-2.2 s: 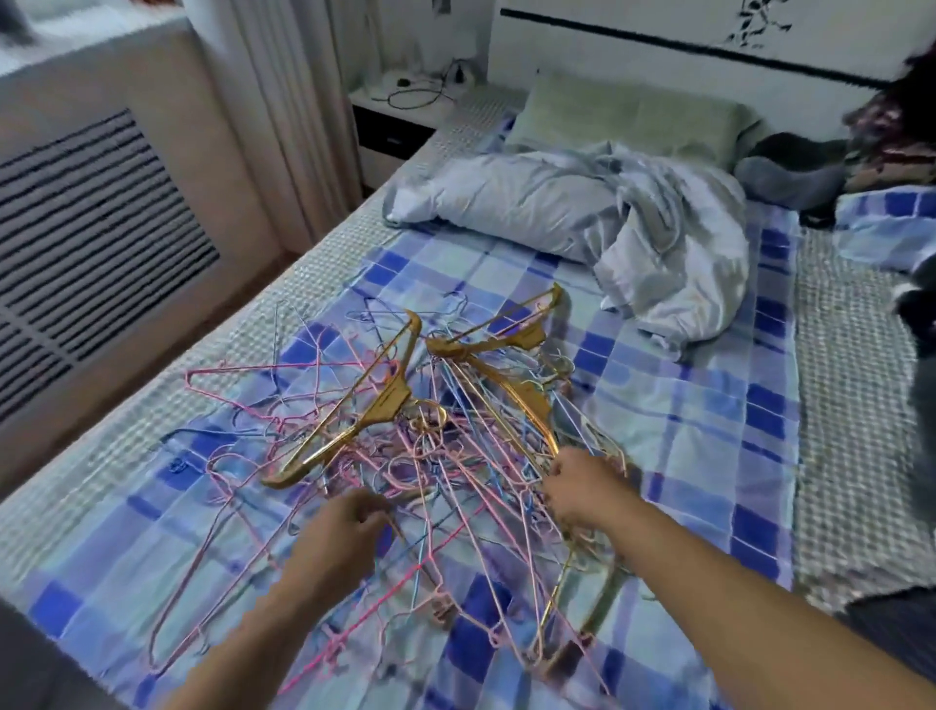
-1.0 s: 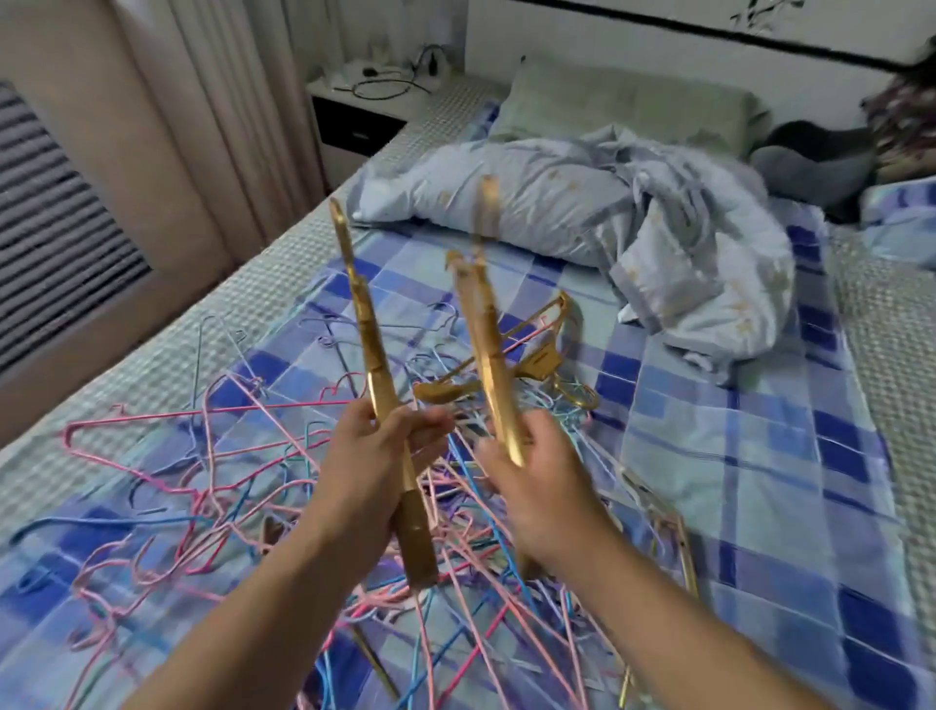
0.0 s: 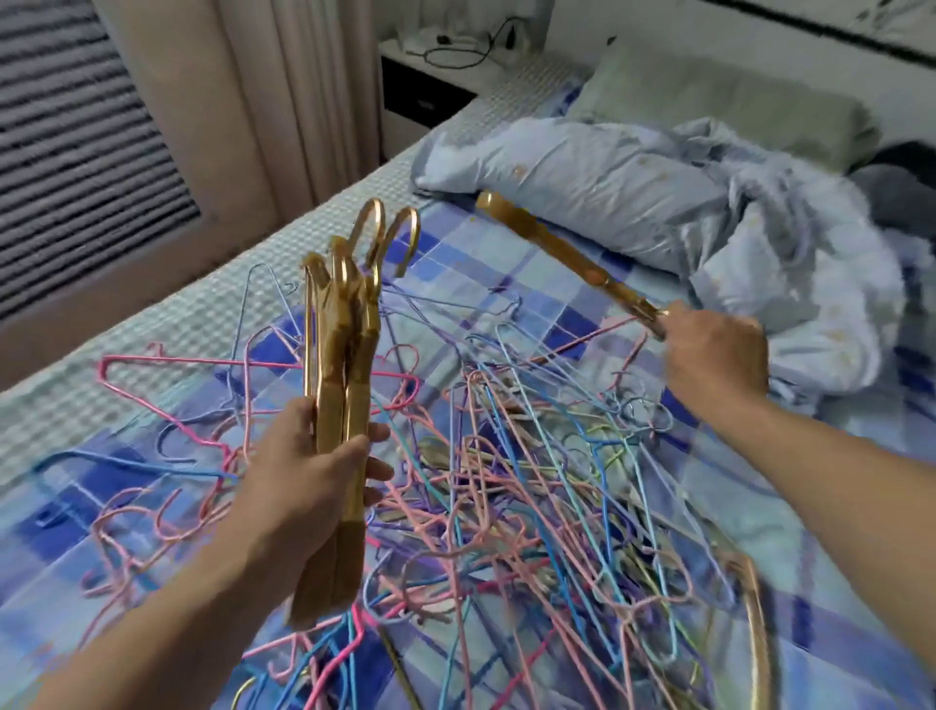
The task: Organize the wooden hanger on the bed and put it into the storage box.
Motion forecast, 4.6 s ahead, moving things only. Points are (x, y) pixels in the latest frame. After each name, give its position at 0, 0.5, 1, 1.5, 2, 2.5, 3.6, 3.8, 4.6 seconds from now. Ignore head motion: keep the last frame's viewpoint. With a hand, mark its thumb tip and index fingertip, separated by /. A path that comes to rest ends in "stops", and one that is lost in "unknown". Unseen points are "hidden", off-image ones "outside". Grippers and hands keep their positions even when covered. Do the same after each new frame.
gold wooden hanger: (592, 275) hidden hidden hidden outside outside hidden hidden hidden

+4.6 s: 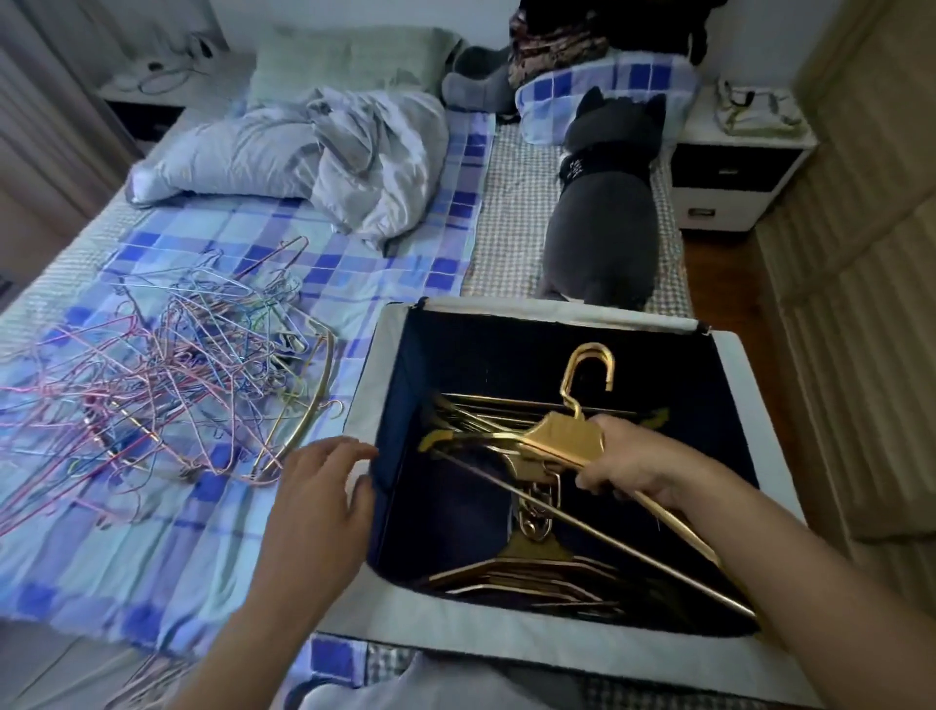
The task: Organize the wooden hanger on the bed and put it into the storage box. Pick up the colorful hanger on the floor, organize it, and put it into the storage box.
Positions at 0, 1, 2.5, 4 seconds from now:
gold wooden hanger: (563, 447) (516, 573) hidden hidden
gold wooden hanger: (567, 439) (518, 564) hidden hidden
left hand: (360, 482)/(374, 455) (383, 558)/(379, 530) outside outside
right hand: (578, 485)/(573, 436) (539, 580)/(545, 550) (197, 522)/(174, 529) outside

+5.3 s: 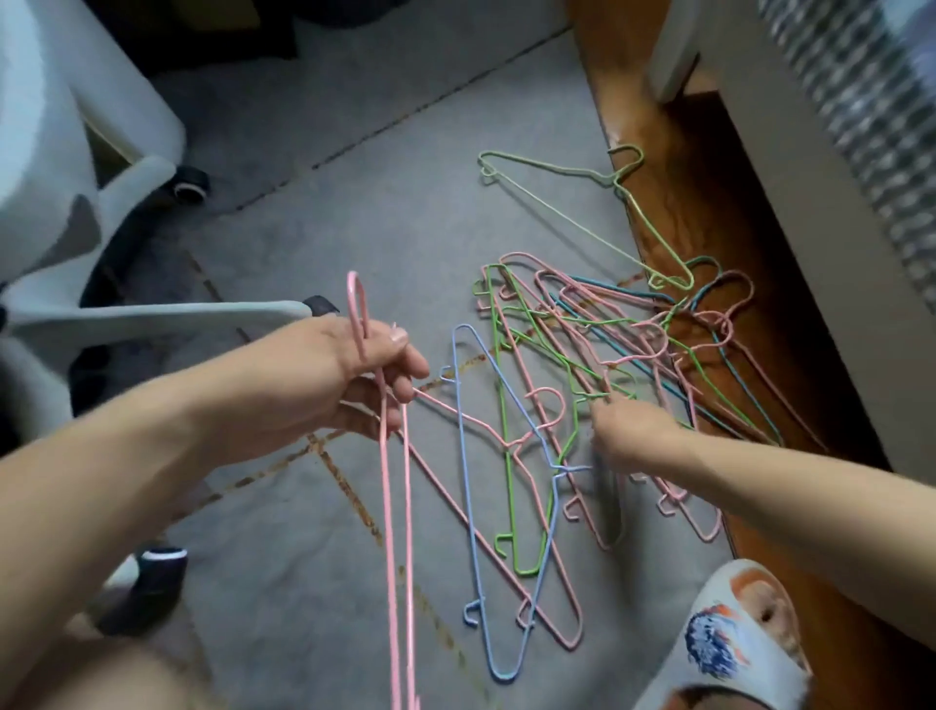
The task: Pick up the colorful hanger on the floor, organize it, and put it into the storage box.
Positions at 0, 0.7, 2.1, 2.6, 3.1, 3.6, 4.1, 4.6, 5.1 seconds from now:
pink wire hanger: (392, 490) (338, 414) (416, 454) (331, 444) (295, 446) (352, 411) (409, 392) (428, 414) (365, 409)
light blue wire hanger: (505, 490) (504, 287) (415, 465) (327, 455) (271, 462) (317, 430) (382, 424) (398, 434) (360, 425)
pink wire hanger: (497, 505) (497, 505) (497, 505) (497, 505) (416, 508) (228, 328) (193, 509) (324, 474) (348, 432)
left hand: (408, 336)/(425, 377) (358, 267)/(367, 321) (442, 374)/(468, 342) (373, 353)/(394, 358) (354, 290)/(361, 314) (400, 272)/(419, 245) (423, 257)/(451, 238) (452, 278)/(480, 278) (379, 306)/(426, 316)
right hand: (608, 431)/(603, 422) (482, 201)/(518, 207) (410, 289)/(413, 281) (548, 391)/(545, 383) (531, 359)/(516, 376) (467, 211)/(475, 241) (402, 170)/(378, 195) (449, 202)/(395, 178) (649, 397)/(649, 412)

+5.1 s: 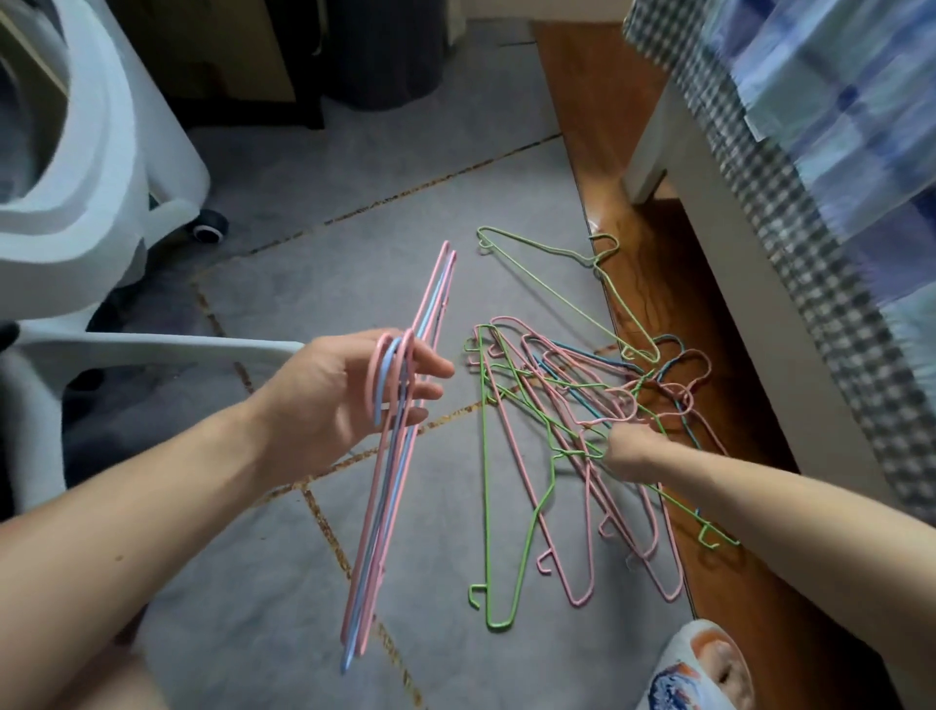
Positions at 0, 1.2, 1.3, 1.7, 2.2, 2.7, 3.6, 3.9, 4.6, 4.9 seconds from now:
pink wire hanger: (386, 447) (380, 434) (366, 428) (274, 407) (373, 417) (381, 433) (404, 445) (400, 461) (382, 453) (379, 449)
light blue wire hanger: (395, 457) (389, 448) (376, 442) (282, 423) (384, 432) (392, 439) (416, 452) (410, 468) (390, 459) (387, 452)
pink wire hanger: (407, 457) (400, 435) (388, 430) (283, 412) (380, 418) (378, 430) (411, 444) (420, 463) (401, 448) (399, 445)
green wire hanger: (512, 476) (502, 446) (501, 408) (545, 271) (378, 401) (376, 416) (417, 440) (433, 460) (411, 443) (409, 442)
pink wire hanger: (553, 468) (553, 468) (553, 468) (553, 468) (553, 468) (553, 468) (553, 468) (553, 468) (553, 468) (533, 461)
left hand: (409, 361)/(443, 371) (405, 319)/(416, 348) (394, 312)/(416, 336) (311, 261)/(335, 266) (377, 288)/(350, 255) (397, 306)/(405, 320) (414, 302)/(431, 339) (402, 338)/(423, 370) (409, 391)/(420, 389) (403, 399)/(414, 399)
right hand: (620, 458)/(620, 473) (578, 384)/(571, 391) (579, 352)/(568, 350) (610, 226)/(592, 227) (476, 268)/(457, 298) (427, 330)/(424, 360) (429, 370)/(407, 360) (543, 331)/(529, 306) (626, 407)/(623, 394) (614, 422)/(616, 407)

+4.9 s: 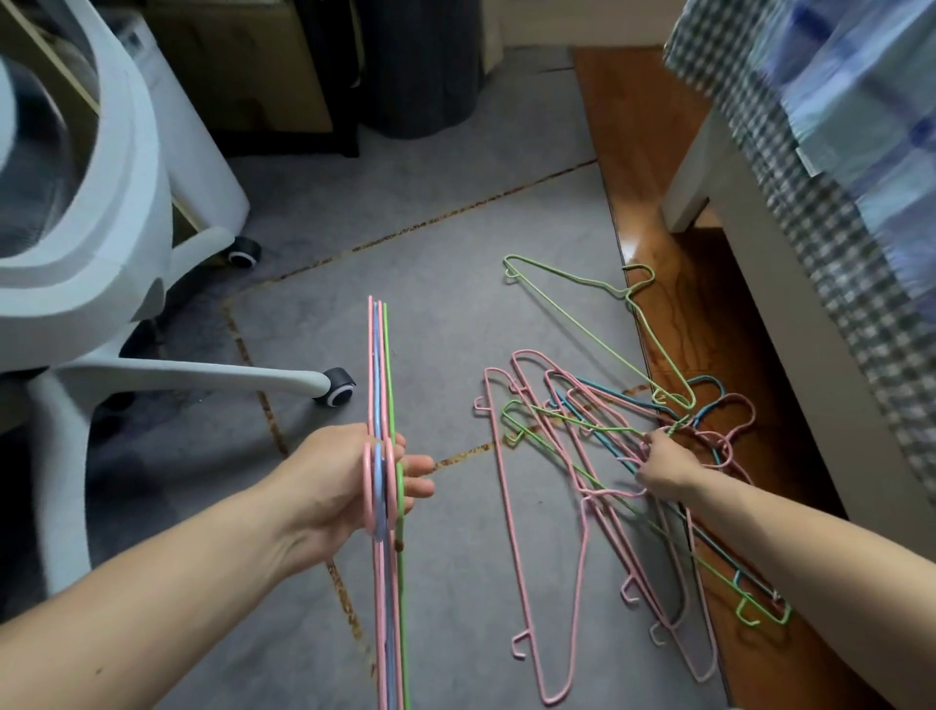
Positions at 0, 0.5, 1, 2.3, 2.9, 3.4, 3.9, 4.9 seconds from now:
pink wire hanger: (374, 505) (360, 525) (304, 474) (369, 516) (384, 502) (393, 488) (384, 481) hidden
light blue wire hanger: (383, 509) (370, 529) (310, 482) (381, 525) (393, 510) (403, 495) (394, 488) hidden
pink wire hanger: (390, 509) (376, 529) (316, 482) (391, 525) (400, 511) (411, 495) (401, 488) hidden
green wire hanger: (399, 509) (387, 529) (325, 482) (399, 526) (407, 507) (416, 492) (406, 489) hidden
pink wire hanger: (544, 524) (492, 558) (389, 371) (362, 547) (424, 516) (438, 492) (430, 488) hidden
pale green wire hanger: (605, 322) (605, 322) (605, 322) (605, 322) (605, 322) (612, 321) (606, 284) (547, 523)
left hand: (403, 452)/(416, 451) (388, 469)/(406, 480) (341, 393)/(359, 400) (408, 413)/(439, 426) (441, 461)/(447, 449) (429, 443)/(442, 432) (420, 438)/(434, 431) unknown
right hand: (642, 473)/(646, 456) (611, 505)/(608, 510) (584, 338)/(557, 327) (452, 456)/(377, 379) (671, 446)/(679, 436) (675, 394)/(675, 400) (668, 359)/(668, 337) (566, 305)/(568, 320)

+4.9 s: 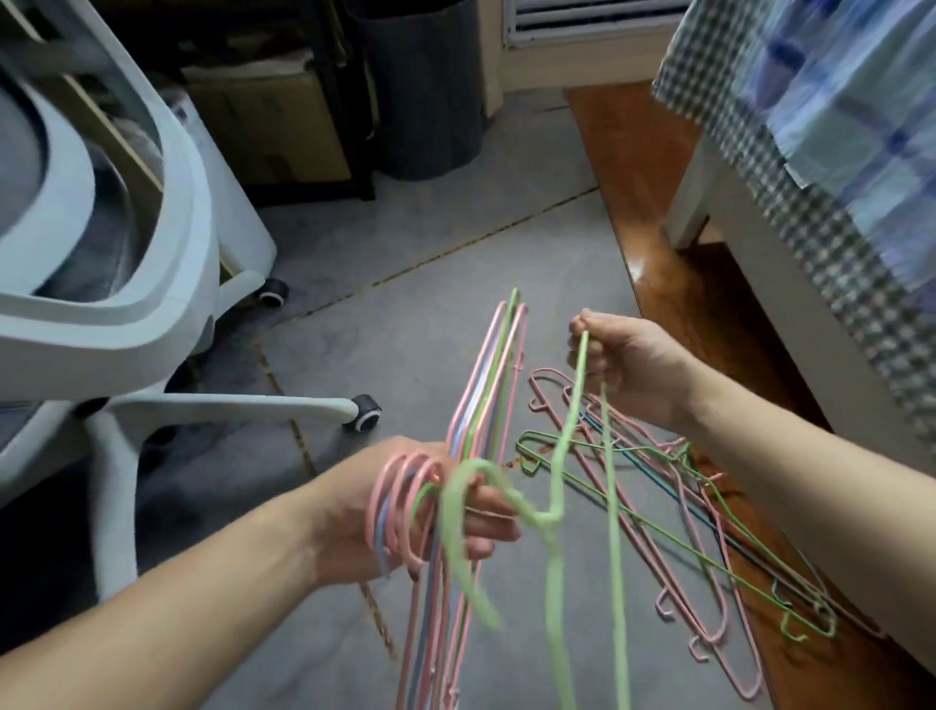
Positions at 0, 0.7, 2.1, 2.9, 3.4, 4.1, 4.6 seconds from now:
pink wire hanger: hidden (455, 530) (412, 514) (427, 515) (430, 509) (418, 506) hidden
light blue wire hanger: hidden (463, 535) (421, 521) (434, 519) (438, 514) (427, 511) hidden
pink wire hanger: hidden (471, 535) (428, 521) (442, 520) (445, 514) (435, 512) hidden
green wire hanger: hidden (481, 536) (437, 522) (450, 520) (453, 515) (442, 512) hidden
pink wire hanger: hidden (491, 536) (445, 522) (456, 520) (459, 516) (450, 513) hidden
pale green wire hanger: (578, 520) (516, 533) (457, 520) (470, 516) (475, 511) (464, 511) hidden
green wire hanger: (680, 520) (680, 520) (645, 440) (470, 517) (471, 512) (463, 514) hidden
pink wire hanger: (651, 498) (651, 498) (651, 498) (651, 498) (642, 497) (634, 447) hidden
right hand: (580, 318)/(584, 332) (672, 440)/(679, 432) (620, 390)/(610, 410) (659, 469)/(654, 441) (660, 487)/(677, 470) (662, 429)/(645, 431) unknown

